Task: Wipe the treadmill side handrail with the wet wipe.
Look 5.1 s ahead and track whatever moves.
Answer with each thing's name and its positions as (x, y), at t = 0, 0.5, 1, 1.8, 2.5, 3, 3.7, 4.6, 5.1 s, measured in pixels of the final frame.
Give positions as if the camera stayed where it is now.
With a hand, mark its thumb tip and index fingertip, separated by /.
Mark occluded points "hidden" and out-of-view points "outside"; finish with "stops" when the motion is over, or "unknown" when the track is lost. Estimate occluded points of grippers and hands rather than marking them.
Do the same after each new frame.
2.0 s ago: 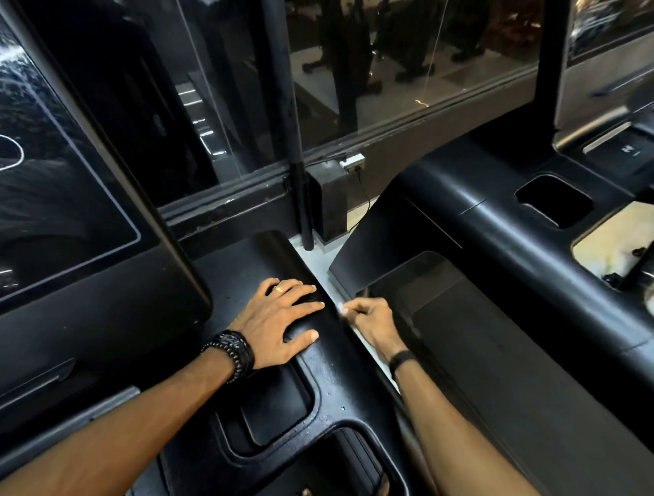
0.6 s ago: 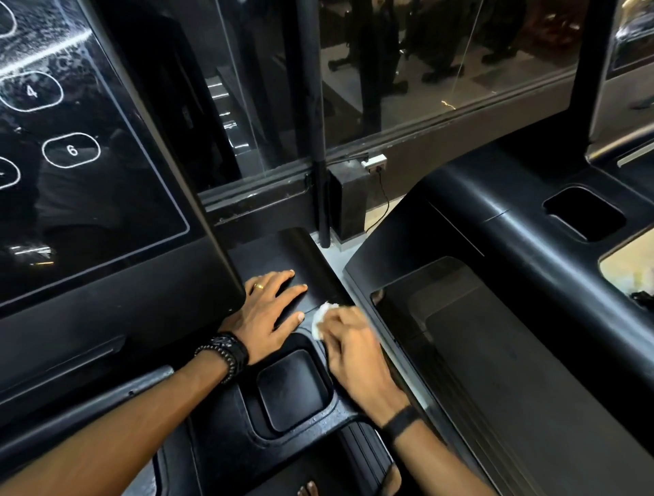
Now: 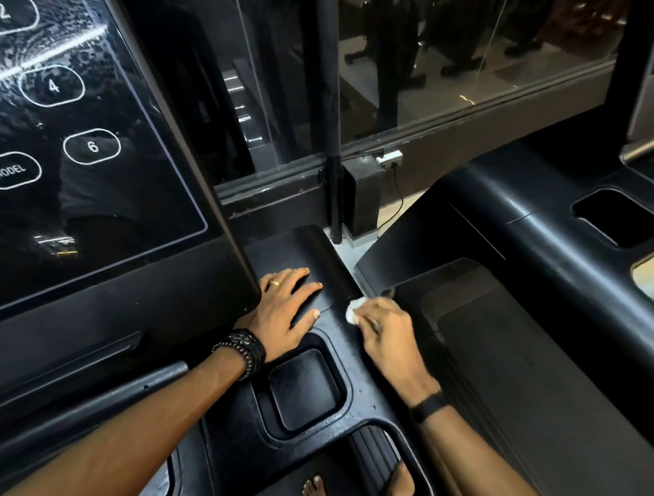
crumpled white wet wipe: (355, 309) (362, 294) (358, 285) (345, 271) (339, 269) (321, 228) (305, 236) hidden hidden
left hand: (315, 309)/(315, 287) (315, 311)/(315, 286) (315, 310)/(315, 288) (316, 310)/(316, 289) (317, 309)/(316, 286) (317, 310)/(316, 286) (317, 311)/(314, 289) (249, 398)/(246, 352) (253, 399)/(248, 354)
right hand: (363, 316)/(353, 317) (357, 298)/(356, 299) (357, 291)/(354, 292) (347, 276)/(345, 278) (341, 272)/(337, 272) (321, 231)/(320, 233) (313, 247)/(304, 248) (269, 268)/(262, 267) (286, 273)/(280, 262)

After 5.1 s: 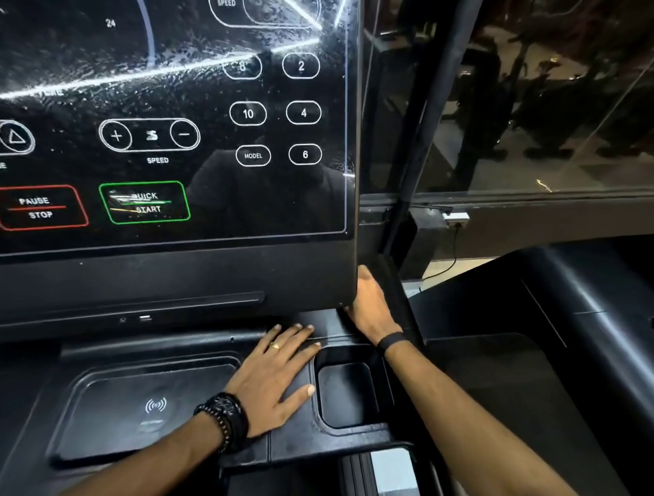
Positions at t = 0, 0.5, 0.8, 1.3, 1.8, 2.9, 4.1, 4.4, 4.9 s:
crumpled white wet wipe: hidden (362, 303) (368, 316) (366, 328) (310, 318) (383, 335) (269, 373) (277, 363) (281, 434)
left hand: (313, 383)/(316, 344) (312, 386)/(313, 349) (313, 386)/(314, 349) (280, 366)/(287, 350) (235, 380)/(251, 348) (263, 357)/(252, 355) (260, 364)/(261, 350) (259, 364)/(261, 350) (287, 371)/(289, 368)
right hand: (360, 288)/(357, 277) (375, 318)/(365, 315) (387, 329)/(378, 326) (373, 354)/(362, 347) (313, 323)/(314, 323) (365, 352)/(371, 341) (262, 414)/(267, 378) (255, 408)/(267, 373) (292, 467)/(277, 458)

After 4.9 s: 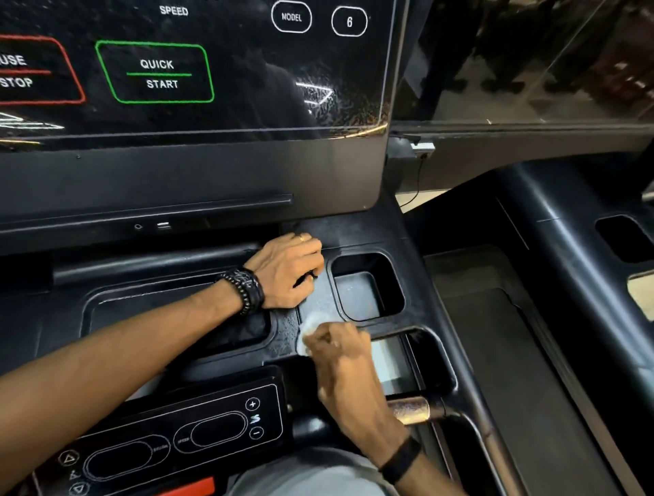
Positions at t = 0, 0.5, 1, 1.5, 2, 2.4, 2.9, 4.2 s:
crumpled white wet wipe: (311, 329) (364, 324) (398, 312) (403, 303) (428, 297) (419, 280) (406, 236) (348, 295)
right hand: (324, 353)/(311, 347) (377, 336)/(368, 329) (402, 321)/(396, 318) (416, 320)/(408, 318) (433, 310)/(426, 305) (421, 290)/(417, 288) (407, 244)/(399, 239) (338, 259)/(341, 296)

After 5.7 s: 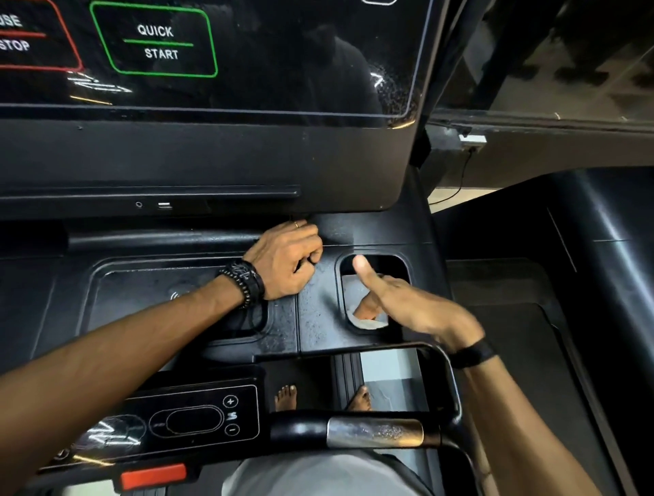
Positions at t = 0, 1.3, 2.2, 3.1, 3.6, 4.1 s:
crumpled white wet wipe: (366, 318) (393, 309) (389, 304) (391, 275) (409, 237) (411, 267)
right hand: (352, 263)/(354, 322) (377, 330)/(390, 325) (370, 337)/(396, 314) (372, 308)/(400, 289) (388, 283)/(405, 265) (394, 300)/(399, 295)

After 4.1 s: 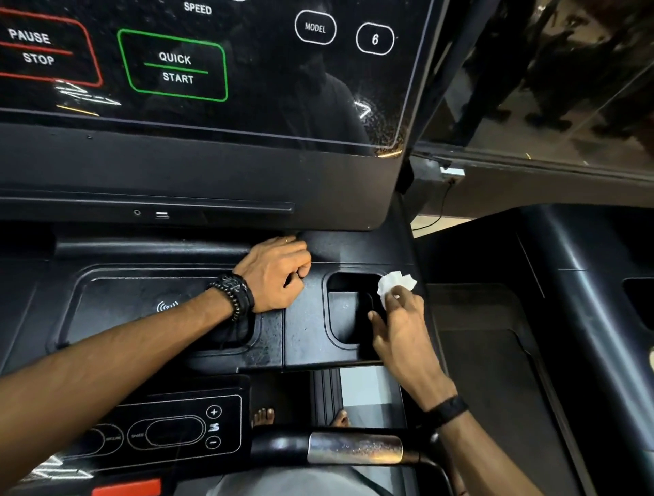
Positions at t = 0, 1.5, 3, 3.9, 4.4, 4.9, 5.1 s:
crumpled white wet wipe: (394, 285) (360, 289) (354, 295) (345, 311) (339, 321) (341, 329) (361, 336)
right hand: (378, 317)/(383, 313) (375, 290)/(363, 282) (318, 314)/(343, 295) (314, 335)/(339, 351) (314, 329)/(335, 334) (341, 324)/(352, 355) (362, 350)/(361, 354)

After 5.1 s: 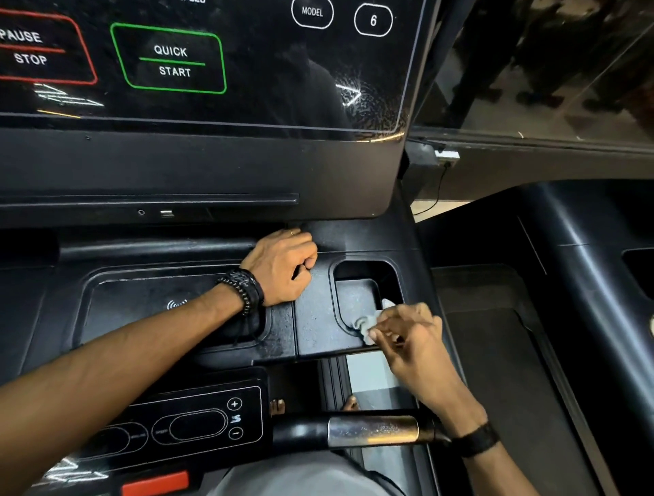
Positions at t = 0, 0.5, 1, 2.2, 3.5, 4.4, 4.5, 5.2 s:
crumpled white wet wipe: (371, 323) (385, 341) (390, 354) (293, 371) (297, 320) (272, 325) (272, 262) (269, 243)
left hand: (300, 265)/(303, 266) (301, 269)/(304, 268) (302, 268)/(303, 267) (307, 273)/(306, 272) (300, 276)/(303, 273) (108, 303)/(116, 269) (105, 300)/(116, 269) (94, 298)/(110, 273)
right hand: (372, 336)/(372, 340) (360, 355)/(373, 344) (361, 337)/(391, 335) (368, 336)/(334, 333) (297, 335)/(295, 332) (287, 320)/(282, 331) (284, 275)/(277, 285) (288, 262)/(265, 255)

